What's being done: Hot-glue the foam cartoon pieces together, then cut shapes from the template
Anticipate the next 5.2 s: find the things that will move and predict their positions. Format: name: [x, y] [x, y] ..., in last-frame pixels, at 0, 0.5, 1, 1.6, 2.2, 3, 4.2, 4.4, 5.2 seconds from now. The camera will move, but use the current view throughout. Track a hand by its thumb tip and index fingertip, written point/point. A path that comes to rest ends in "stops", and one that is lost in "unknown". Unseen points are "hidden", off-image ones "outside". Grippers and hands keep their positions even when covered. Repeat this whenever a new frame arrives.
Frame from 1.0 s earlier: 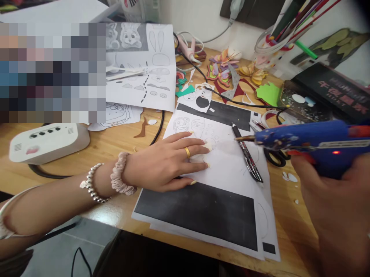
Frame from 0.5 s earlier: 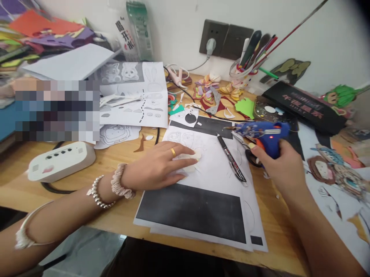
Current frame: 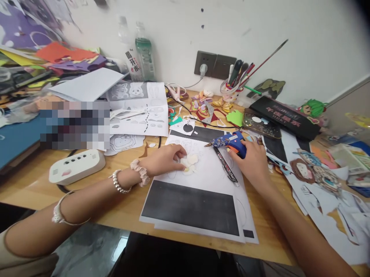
white foam cartoon figure: [190, 162] [190, 147] [205, 157] [205, 162] [204, 161] [203, 161] [200, 161] stops
left hand: [186, 167]/[184, 156] [191, 154]/[186, 152] [208, 164]/[204, 156] [209, 169]/[207, 162] [207, 169]/[205, 162] [206, 169]/[196, 165] [204, 159]/[199, 162] stops
right hand: [230, 150]/[239, 143] [238, 143]/[242, 136] [221, 154]/[218, 149] [222, 158]/[220, 154] [222, 158]/[219, 151] [219, 164]/[214, 157] [216, 169]/[210, 161] [216, 170]/[210, 161] [216, 172]/[208, 163]

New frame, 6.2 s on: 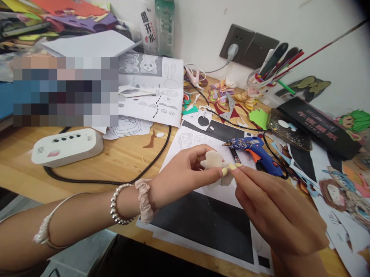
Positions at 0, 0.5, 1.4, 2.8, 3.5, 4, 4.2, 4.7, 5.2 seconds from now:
white foam cartoon figure: [219, 166] [220, 171] [222, 175] [224, 179] [223, 178] [224, 170] [223, 169] [218, 173] [219, 176]
left hand: [235, 172]/[225, 167] [231, 178]/[229, 172] [228, 179]/[232, 175] [227, 181]/[235, 177] [225, 181]/[235, 178] [227, 178]/[229, 176] [229, 177]/[228, 175] [227, 172]/[225, 172] [225, 168]/[233, 174]
right hand: [240, 187]/[233, 175] [242, 178]/[240, 171] [239, 185]/[239, 176] [241, 187]/[239, 178] [242, 188]/[239, 179] [246, 181]/[246, 171] [244, 182]/[243, 172] [242, 181]/[238, 172] [251, 178]/[249, 167]

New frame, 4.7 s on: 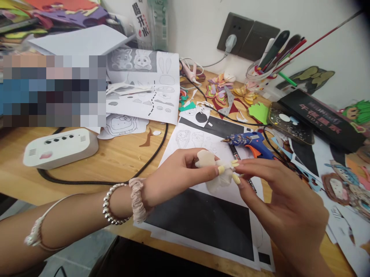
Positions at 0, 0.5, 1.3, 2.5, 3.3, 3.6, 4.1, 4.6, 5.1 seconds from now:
white foam cartoon figure: [216, 171] [216, 174] [218, 172] [227, 181] [222, 186] stops
left hand: [225, 169]/[223, 169] [222, 165]/[231, 171] [228, 171]/[230, 170] [226, 184]/[239, 180] [220, 187]/[235, 185] [222, 185]/[236, 185] [220, 184]/[230, 179] stops
right hand: [240, 178]/[236, 170] [250, 175]/[247, 164] [237, 183]/[237, 185] [243, 186]/[246, 183] [251, 189]/[251, 185] stops

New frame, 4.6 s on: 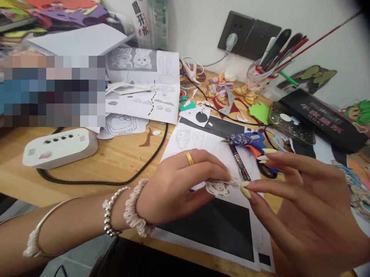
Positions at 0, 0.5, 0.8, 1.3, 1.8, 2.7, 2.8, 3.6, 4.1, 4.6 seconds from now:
white foam cartoon figure: [221, 186] [222, 186] [222, 186] [221, 186] [221, 186] [218, 166] [217, 168] [226, 164] [225, 187] [220, 170]
left hand: [220, 184]/[232, 179] [221, 185]/[231, 181] [221, 183]/[234, 181] [220, 183]/[232, 180] [221, 183]/[232, 182] [225, 175]/[226, 170] [226, 172]/[225, 169] [229, 171]/[227, 163] [232, 187]/[245, 178] [215, 143]/[222, 158]
right hand: [253, 189]/[250, 187] [253, 188]/[250, 186] [252, 189]/[250, 186] [250, 190]/[249, 186] [249, 189]/[248, 186] [246, 179]/[244, 172] [247, 181]/[243, 174] [249, 179]/[250, 183] [240, 185]/[236, 161] [246, 179]/[248, 182]

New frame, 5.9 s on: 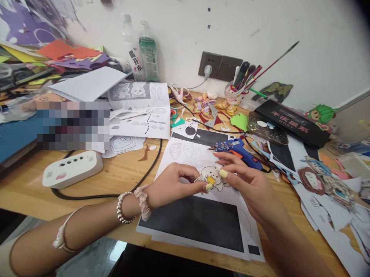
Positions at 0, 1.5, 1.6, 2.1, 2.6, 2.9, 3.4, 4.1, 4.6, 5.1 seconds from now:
blue hot glue gun: [232, 146] [232, 146] [232, 146] [232, 146] [232, 146] [232, 146] [235, 147] [236, 145] [245, 129] [224, 117]
white foam cartoon figure: [212, 178] [198, 180] stops
left hand: [210, 185]/[207, 191] [174, 140]/[164, 153] [170, 138]/[168, 137] [189, 77]/[182, 88] [202, 91]/[198, 90] [200, 91]/[192, 97] [183, 105]/[177, 114] [168, 125]/[166, 135] [165, 124]/[167, 125] [172, 133]/[167, 142]
right hand: [222, 172]/[217, 175] [271, 144]/[265, 159] [270, 144]/[261, 152] [292, 151]/[282, 148] [281, 148]/[269, 148] [256, 156]/[254, 152] [254, 162]/[252, 160] [256, 161]/[252, 161] [255, 147]/[257, 142] [227, 123]/[233, 122]

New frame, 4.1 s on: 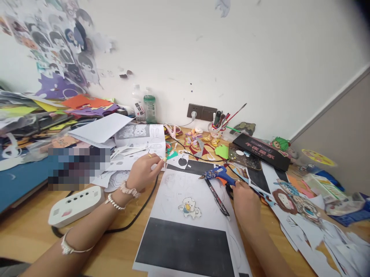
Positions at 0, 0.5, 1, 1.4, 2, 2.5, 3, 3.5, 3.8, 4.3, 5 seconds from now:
blue hot glue gun: [219, 173] [222, 160] [208, 150] stops
white foam cartoon figure: [190, 208] [190, 208] [190, 208] [191, 208] [191, 194] [192, 197] [191, 196] [191, 195] [191, 195] [194, 199] [191, 183]
left hand: [164, 160]/[162, 168] [162, 159]/[163, 160] [168, 166]/[163, 173] [187, 213]/[186, 197] [190, 198]/[187, 187] [191, 194]/[191, 196] [190, 194]/[190, 193] [189, 193]/[189, 193] [189, 192]/[189, 191] [190, 196]/[192, 192] [181, 178]/[179, 185]
right hand: [236, 186]/[234, 186] [232, 174]/[234, 169] [211, 154]/[215, 153] [213, 171]/[214, 167] [197, 195]/[198, 199] [197, 196]/[198, 201] [196, 197]/[197, 201] [196, 198]/[198, 200] [197, 197]/[199, 201] [201, 205]/[205, 212] [215, 186]/[209, 194]

